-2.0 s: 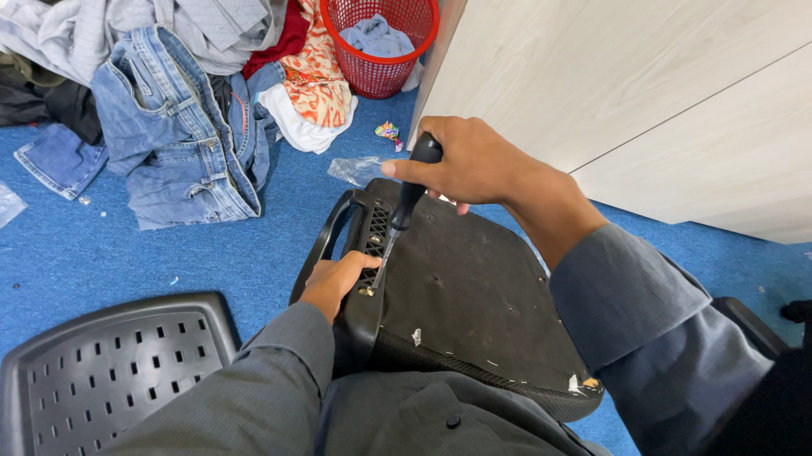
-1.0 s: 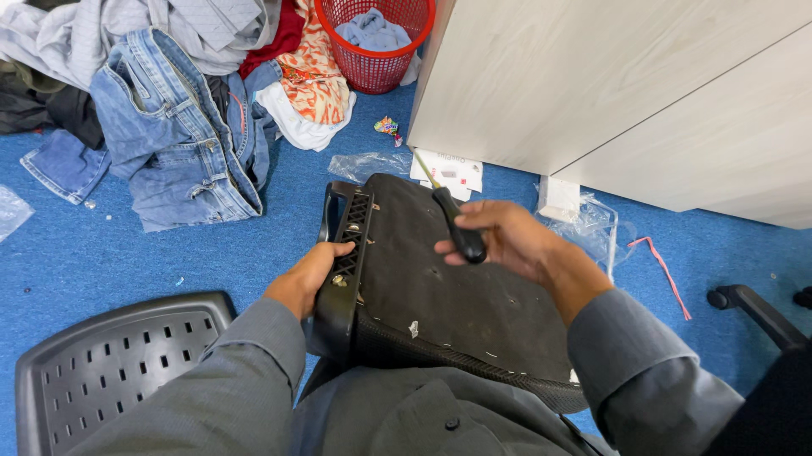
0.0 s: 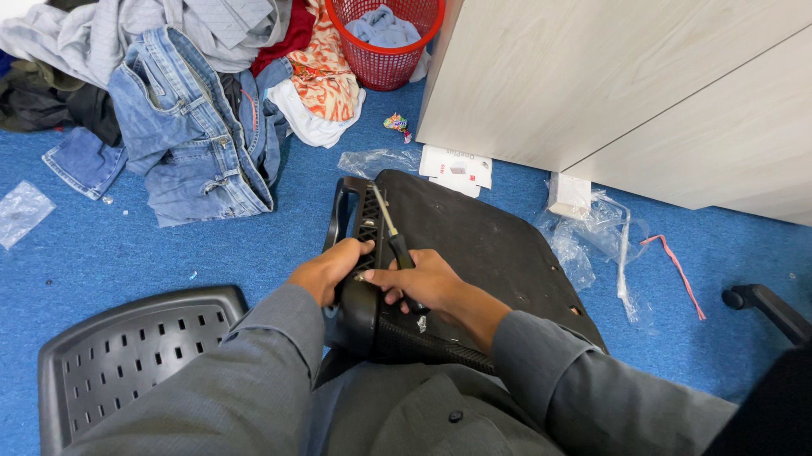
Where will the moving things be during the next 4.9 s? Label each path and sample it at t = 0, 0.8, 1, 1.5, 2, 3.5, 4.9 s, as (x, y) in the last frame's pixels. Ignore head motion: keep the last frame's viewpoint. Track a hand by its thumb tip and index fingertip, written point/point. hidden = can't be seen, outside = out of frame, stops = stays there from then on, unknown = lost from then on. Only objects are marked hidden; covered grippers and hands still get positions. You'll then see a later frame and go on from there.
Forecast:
black-handled screwdriver: (400, 248) (368, 258) (365, 254) (356, 258) (345, 262) (397, 244) (400, 258)
black plastic chair armrest: (358, 251) (359, 256) (356, 256) (355, 256) (352, 258) (350, 266) (347, 263)
small brass screw: (362, 276) hidden hidden hidden hidden (371, 278) (376, 292)
left hand: (369, 244)/(379, 265) (365, 245)/(370, 269) (366, 249)/(379, 271) (356, 249)/(352, 283) (350, 263)/(362, 285) (357, 295)/(344, 281) (350, 254)/(331, 269)
right hand: (368, 278)/(388, 283) (360, 291)/(366, 290) (361, 295)/(369, 290) (362, 299)/(370, 296) (362, 301)/(371, 296) (381, 267)/(379, 272) (385, 283)/(383, 285)

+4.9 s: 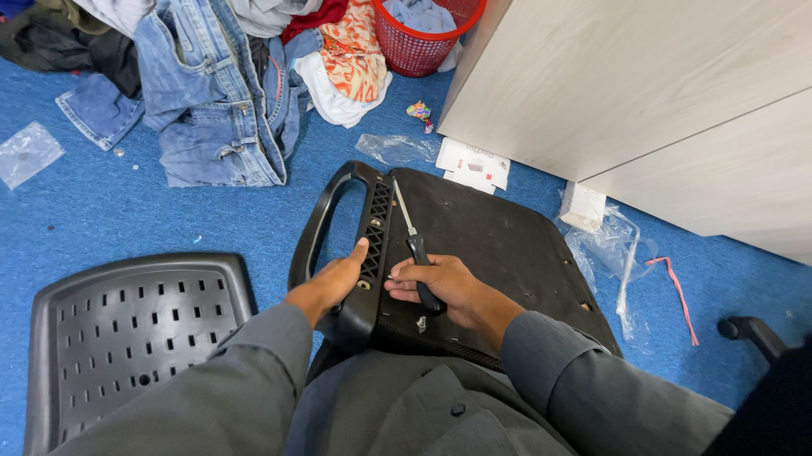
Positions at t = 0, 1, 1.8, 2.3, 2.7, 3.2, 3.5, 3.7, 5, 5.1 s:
black-handled screwdriver: (417, 247) (437, 244) (419, 259) (417, 259) (422, 259) stops
small brass screw: (392, 279) (405, 276) (391, 295) (389, 298) (391, 297) stops
left hand: (367, 238)/(343, 251) (391, 250)/(378, 268) (380, 264)/(371, 274) (379, 267)/(376, 274) (383, 266)/(354, 274) (379, 267)/(366, 279) (371, 265)/(370, 283) (367, 262)/(367, 279) (377, 276)/(373, 287) (376, 275)/(373, 286)
right hand: (399, 271)/(397, 273) (413, 265)/(408, 271) (397, 298)/(398, 296) (394, 302)/(396, 298) (398, 299)/(399, 298) (401, 298)/(401, 298) stops

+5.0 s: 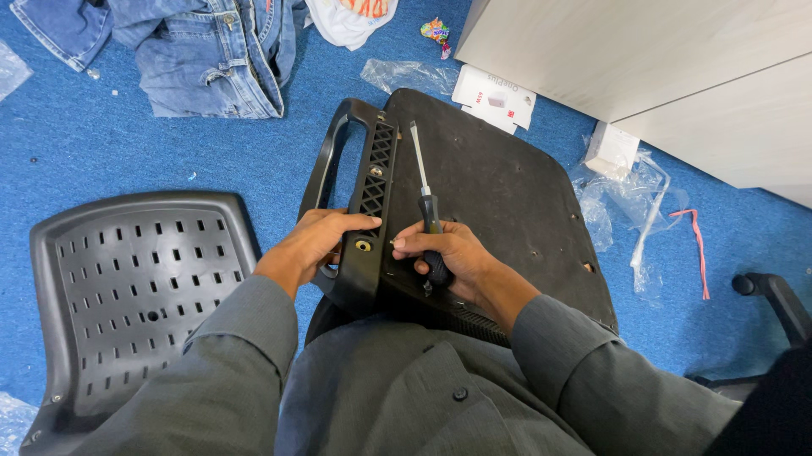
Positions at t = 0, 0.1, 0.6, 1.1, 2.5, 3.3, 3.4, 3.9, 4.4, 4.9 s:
black-handled screwdriver: (428, 206) (428, 206) (427, 207) (426, 204) (432, 209) (433, 210) (434, 210) (440, 203) (421, 191) (399, 184)
small brass screw: (393, 242) (394, 241) (394, 244) (394, 245) (399, 251) (398, 253) (399, 253) (397, 243) (382, 240) (376, 241)
left hand: (373, 221)/(369, 233) (372, 221)/(369, 232) (368, 214)/(366, 228) (383, 208)/(370, 228) (381, 219)/(374, 233) (391, 228)/(372, 223) (394, 229)/(369, 222) (397, 230)/(361, 210) (387, 223)/(380, 222) (379, 204)/(378, 230)
right hand: (401, 242)/(401, 243) (402, 242)/(401, 243) (401, 244)/(401, 245) (401, 248)/(401, 247) (407, 252)/(407, 251) (407, 252)/(409, 252) (408, 251)/(409, 252) (413, 240)/(409, 240) (393, 236)/(401, 229) (383, 236)/(390, 228)

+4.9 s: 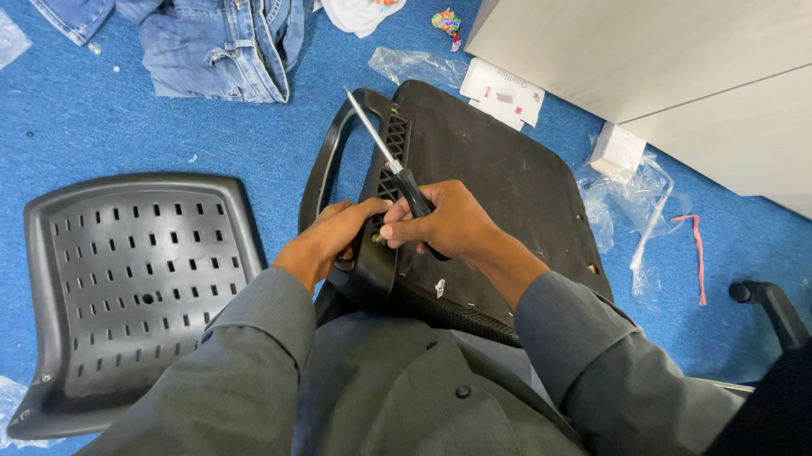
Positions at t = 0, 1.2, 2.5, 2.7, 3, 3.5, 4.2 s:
black-handled screwdriver: (403, 180) (409, 181) (429, 183) (431, 190) (434, 190) (437, 192) (423, 202)
black plastic chair armrest: (374, 196) (378, 195) (389, 177) (388, 189) stops
black chair seat: (490, 213) (481, 209) (466, 201) (469, 208) (471, 207) stops
small brass screw: (378, 237) hidden (393, 199) (394, 213) (396, 218) (398, 220) (401, 223)
left hand: (381, 200)/(378, 226) (396, 199)/(386, 219) (369, 164)/(357, 197) (384, 170)/(386, 197) (393, 176)/(378, 197) (410, 197)/(382, 201) (413, 195)/(387, 196)
right hand: (385, 233)/(392, 225) (385, 229)/(398, 221) (398, 198)/(405, 208) (400, 215)/(413, 223) (404, 218)/(416, 225) (397, 221)/(417, 222) (372, 242)/(417, 230)

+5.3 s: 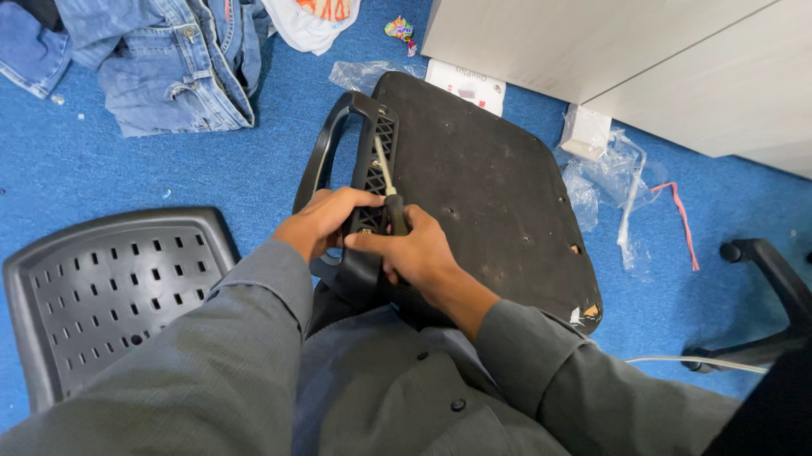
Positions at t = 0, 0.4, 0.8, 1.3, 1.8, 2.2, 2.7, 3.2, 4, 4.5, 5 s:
black-handled screwdriver: (395, 205) (453, 216) (419, 214) (433, 209) (453, 170) (456, 171) (442, 169) (440, 153) (426, 154) (419, 164) (426, 170)
black plastic chair armrest: (363, 194) (355, 186) (371, 191) (382, 188) (365, 191) stops
small brass screw: (364, 233) (361, 231) (380, 233) (386, 229) (386, 229) (386, 229) (374, 228) stops
left hand: (377, 199)/(377, 211) (372, 193)/(373, 208) (388, 205)/(374, 216) (399, 203)/(386, 212) (384, 202)/(374, 209) stops
right hand: (357, 243)/(386, 230) (426, 234)/(430, 228) (388, 238)/(400, 235) (414, 221)/(414, 234) (472, 177)/(482, 161) (479, 165)/(484, 146) (462, 158)/(466, 140) (460, 139)/(477, 107) (442, 143)/(454, 107) (422, 144)/(457, 138) (431, 149)/(447, 137)

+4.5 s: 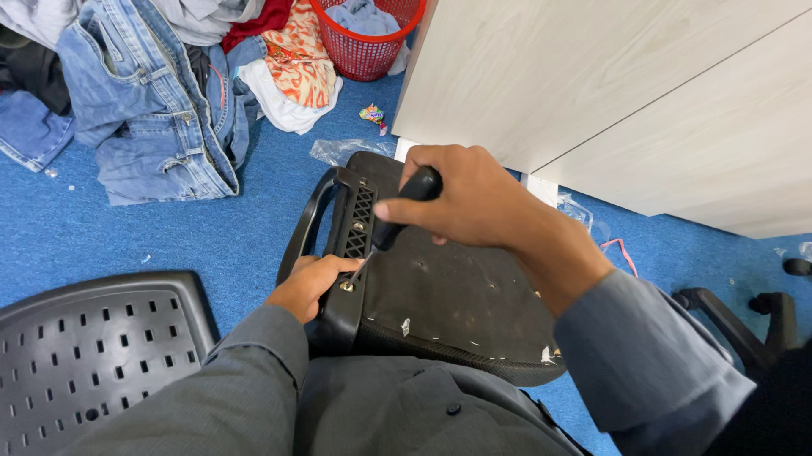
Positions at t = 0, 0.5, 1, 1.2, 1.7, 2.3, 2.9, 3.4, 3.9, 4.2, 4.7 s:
black-handled screwdriver: (387, 231) (393, 236) (387, 221) (386, 223) (393, 222) (403, 204) (428, 205) (373, 264) (429, 275) (416, 261) (437, 326)
black plastic chair armrest: (343, 251) (344, 251) (344, 251) (343, 251) (344, 251) (344, 247) (344, 249) (348, 251) (349, 254) (318, 252) (330, 252)
left hand: (356, 264)/(346, 272) (359, 262)/(350, 274) (359, 262)/(350, 274) (358, 262)/(348, 273) (361, 260)/(337, 267) (360, 253)/(330, 255) (359, 256)/(335, 260) (369, 246)/(331, 263) (375, 268)/(323, 260) (341, 262)/(332, 264) (355, 251)/(330, 254)
right hand: (389, 214)/(418, 209) (395, 219)/(409, 208) (396, 204)/(402, 184) (375, 186)/(409, 181) (391, 191)/(419, 189) (409, 177)/(421, 152) (423, 166)/(432, 149) (354, 289)/(368, 282) (375, 266)/(382, 267) (391, 283)/(396, 278) (365, 347)/(374, 304)

